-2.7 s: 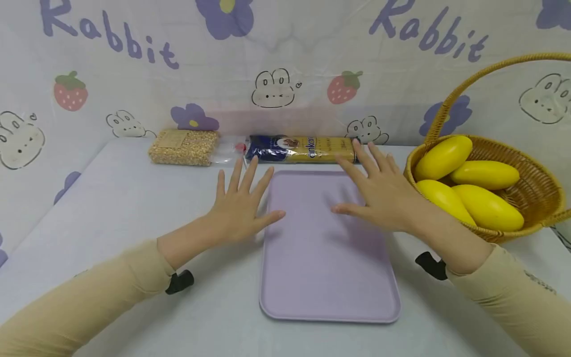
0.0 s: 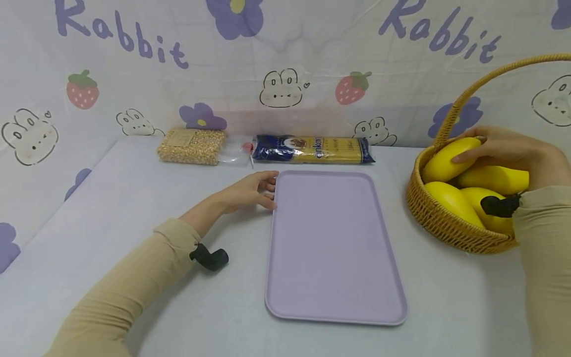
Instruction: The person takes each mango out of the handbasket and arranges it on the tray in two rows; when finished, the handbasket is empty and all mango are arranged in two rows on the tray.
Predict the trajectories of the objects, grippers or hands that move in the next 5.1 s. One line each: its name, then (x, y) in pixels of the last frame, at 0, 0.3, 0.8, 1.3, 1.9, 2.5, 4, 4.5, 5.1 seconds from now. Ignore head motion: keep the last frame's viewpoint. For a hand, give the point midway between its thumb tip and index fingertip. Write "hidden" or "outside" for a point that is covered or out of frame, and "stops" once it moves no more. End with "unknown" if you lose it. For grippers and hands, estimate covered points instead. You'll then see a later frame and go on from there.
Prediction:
yellow mango: (451, 160) (455, 157) (455, 144) (423, 135) (365, 154) (331, 175) (306, 190) (299, 189) (296, 189)
right hand: (442, 154) (442, 151) (442, 137) (413, 131) (359, 149) (318, 166) (300, 181) (303, 182) (305, 183)

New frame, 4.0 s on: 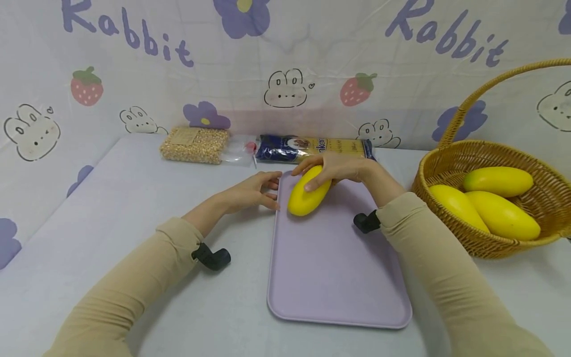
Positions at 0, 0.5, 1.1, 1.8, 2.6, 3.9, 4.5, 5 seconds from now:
right hand: (303, 182) (306, 183) (308, 184) (317, 160) (424, 109) (433, 177) (432, 189) (431, 193)

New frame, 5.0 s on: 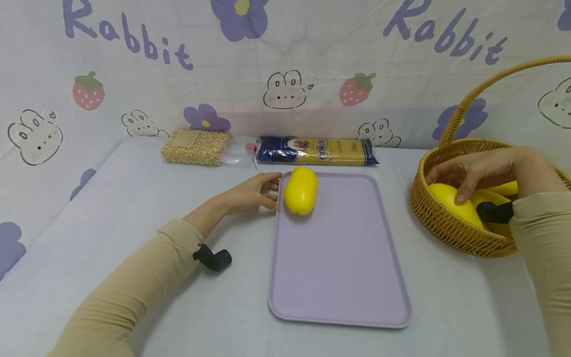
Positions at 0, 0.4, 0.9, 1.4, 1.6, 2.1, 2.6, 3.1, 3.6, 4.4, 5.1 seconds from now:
yellow mango: (456, 206) (454, 205) (458, 172) (429, 144) (410, 145) (369, 156) (357, 171) (355, 187) (346, 192) (338, 192) (336, 190)
right hand: (432, 192) (432, 192) (440, 157) (417, 127) (398, 129) (361, 142) (341, 160) (340, 179) (331, 181) (326, 174) (327, 171)

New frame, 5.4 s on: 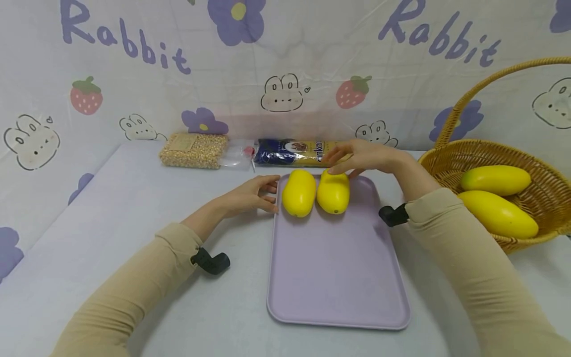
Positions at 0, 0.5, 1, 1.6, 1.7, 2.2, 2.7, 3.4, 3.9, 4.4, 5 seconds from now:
yellow mango: (498, 214) (498, 214) (498, 214) (498, 214) (498, 214) (498, 214) (498, 214) (486, 214) (486, 214) (479, 200) (444, 144)
right hand: (327, 168) (347, 149) (379, 135) (425, 123) (431, 123) (445, 145) (452, 173) (453, 198) (458, 200) (449, 184) (433, 131)

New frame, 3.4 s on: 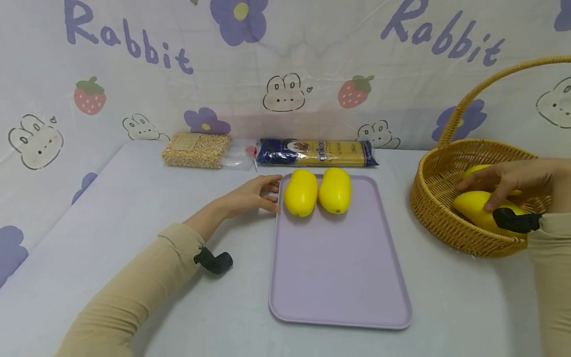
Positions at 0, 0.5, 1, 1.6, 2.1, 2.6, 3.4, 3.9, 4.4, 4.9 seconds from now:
yellow mango: (491, 213) (491, 213) (485, 199) (451, 141) (408, 136) (365, 162) (335, 196) (318, 216) (308, 236) (306, 251)
right hand: (456, 198) (461, 200) (452, 184) (436, 130) (402, 124) (363, 146) (333, 177) (316, 196) (305, 213) (302, 223)

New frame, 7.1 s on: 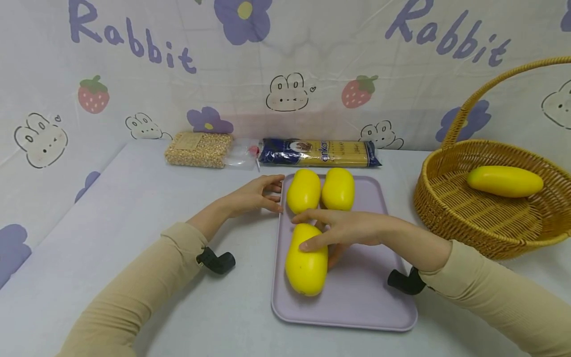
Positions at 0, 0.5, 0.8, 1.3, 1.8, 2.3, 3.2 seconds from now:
right hand: (300, 229) (304, 228) (312, 221) (338, 182) (383, 134) (429, 119) (470, 128)

